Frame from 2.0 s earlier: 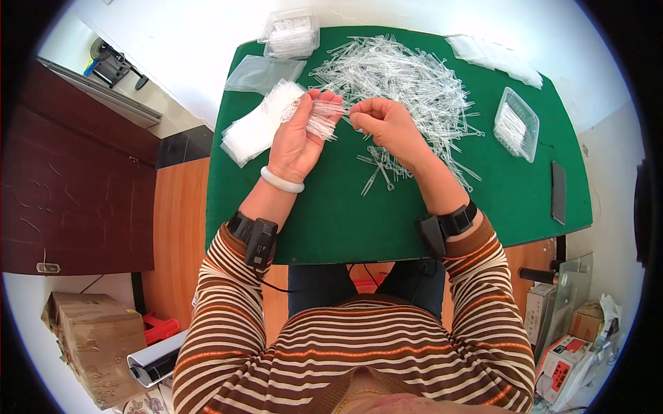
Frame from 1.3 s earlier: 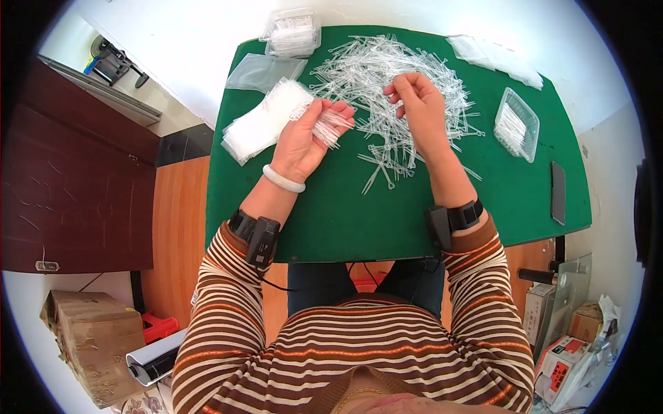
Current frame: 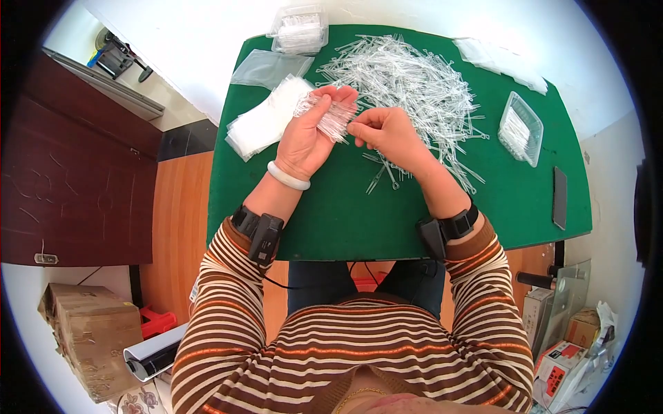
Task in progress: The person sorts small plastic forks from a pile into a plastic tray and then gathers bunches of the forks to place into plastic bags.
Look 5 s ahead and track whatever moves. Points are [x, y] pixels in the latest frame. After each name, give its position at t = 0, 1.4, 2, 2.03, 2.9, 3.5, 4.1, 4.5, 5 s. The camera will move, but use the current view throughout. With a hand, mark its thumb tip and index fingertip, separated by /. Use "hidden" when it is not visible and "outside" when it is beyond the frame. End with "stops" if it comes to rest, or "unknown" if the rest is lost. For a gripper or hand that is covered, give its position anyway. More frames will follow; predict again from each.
thick bunch of clear plastic forks: [328, 117] [345, 141] [325, 116] [324, 116] [339, 136] [332, 130] [340, 136] [343, 140] [346, 138]
left hand: [325, 97]/[334, 89] [356, 117]/[368, 125] [318, 95]/[326, 90] [316, 94]/[325, 90] [351, 116]/[360, 120] [336, 110]/[345, 114] [333, 107]/[340, 111] [333, 109]/[340, 114] [336, 102]/[349, 116]
right hand: [351, 129]/[352, 135] [383, 116]/[383, 120] [346, 137]/[348, 146] [347, 136]/[349, 145] [364, 117]/[368, 114] [350, 148]/[350, 140] [356, 127]/[358, 127] [357, 131]/[357, 128] [360, 131]/[364, 130]

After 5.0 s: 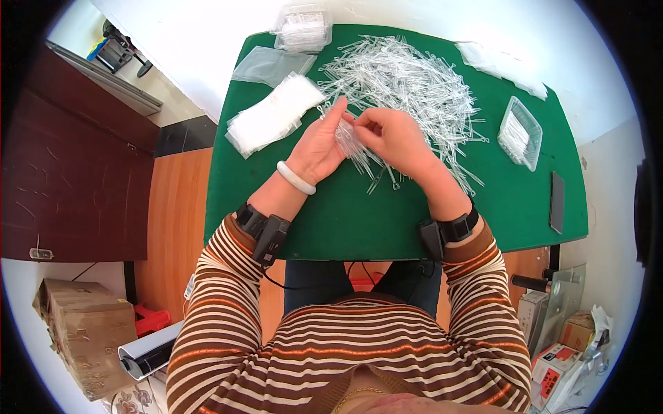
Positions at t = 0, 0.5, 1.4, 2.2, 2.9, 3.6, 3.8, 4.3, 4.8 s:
thick bunch of clear plastic forks: [348, 138] [359, 133] [352, 122] [346, 119] [351, 123] [343, 121] [336, 123] [341, 118] [475, 79]
left hand: [340, 101]/[352, 116] [368, 116]/[380, 122] [373, 128]/[364, 109] [369, 123]/[371, 119] [371, 125]/[374, 124] [363, 115]/[372, 119] [341, 96]/[362, 98] [341, 98]/[371, 102] [361, 111]/[380, 107]
right hand: [362, 131]/[366, 130] [394, 136]/[390, 135] [385, 109]/[382, 111] [366, 129]/[352, 106] [373, 122]/[353, 106] [377, 112]/[365, 91] [370, 118]/[369, 100] [344, 135]/[350, 122] [471, 104]/[471, 103]

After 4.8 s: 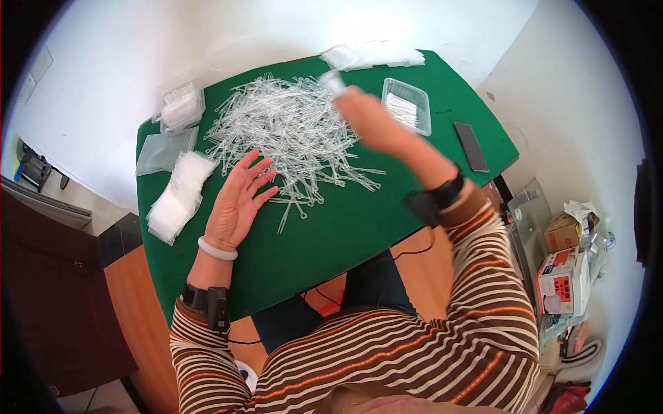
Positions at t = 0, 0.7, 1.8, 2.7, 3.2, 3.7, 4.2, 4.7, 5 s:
thick bunch of clear plastic forks: [334, 85] [405, 110] [404, 111] hidden hidden hidden hidden hidden hidden
small bunch of clear plastic forks: hidden hidden hidden [349, 175] [347, 175] [254, 182] [259, 171] [253, 172] [259, 173]
left hand: [238, 168]/[257, 154] [241, 167]/[259, 157] [256, 176]/[265, 169] [263, 182]/[268, 176] [265, 182]/[274, 178] [245, 168]/[260, 162] [241, 171]/[251, 156] [258, 180]/[265, 164] [263, 182]/[272, 187]
right hand: [337, 110]/[340, 108] [411, 111]/[415, 103] [416, 119]/[414, 116] [361, 185]/[365, 175] [340, 171]/[343, 175] [251, 176]/[250, 173] [258, 174]/[258, 173] [258, 173]/[256, 172] [259, 161]/[254, 157]

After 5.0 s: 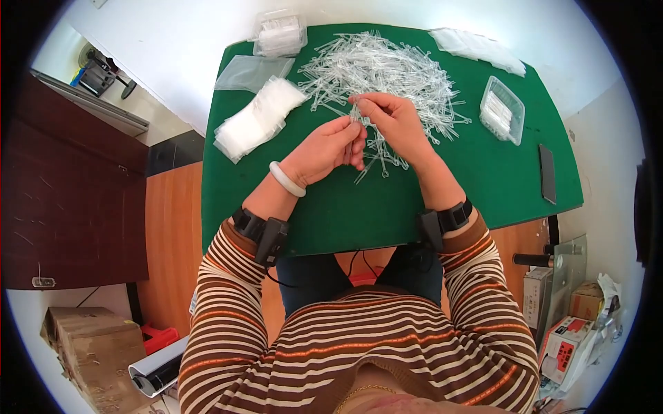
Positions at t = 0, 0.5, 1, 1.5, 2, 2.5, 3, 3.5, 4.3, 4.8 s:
small bunch of clear plastic forks: [356, 118] [326, 114] [323, 111] [352, 117] [329, 103] [324, 103] [325, 98] [317, 94] [304, 93] [291, 103]
left hand: [359, 128]/[365, 136] [322, 99]/[334, 103] [323, 103]/[337, 107] [350, 119]/[353, 124] [337, 112]/[342, 122] [330, 103]/[338, 112] [330, 104]/[338, 113] [326, 101]/[335, 106] [314, 93]/[324, 97] [288, 91]/[300, 98]
right hand: [361, 106]/[355, 101] [351, 127]/[353, 134] [365, 109]/[366, 113] [372, 118]/[377, 123] [375, 125]/[386, 127] [351, 125]/[343, 113] [373, 119]/[385, 114] [377, 96]/[376, 99] [352, 117]/[356, 112] [361, 112]/[364, 114]

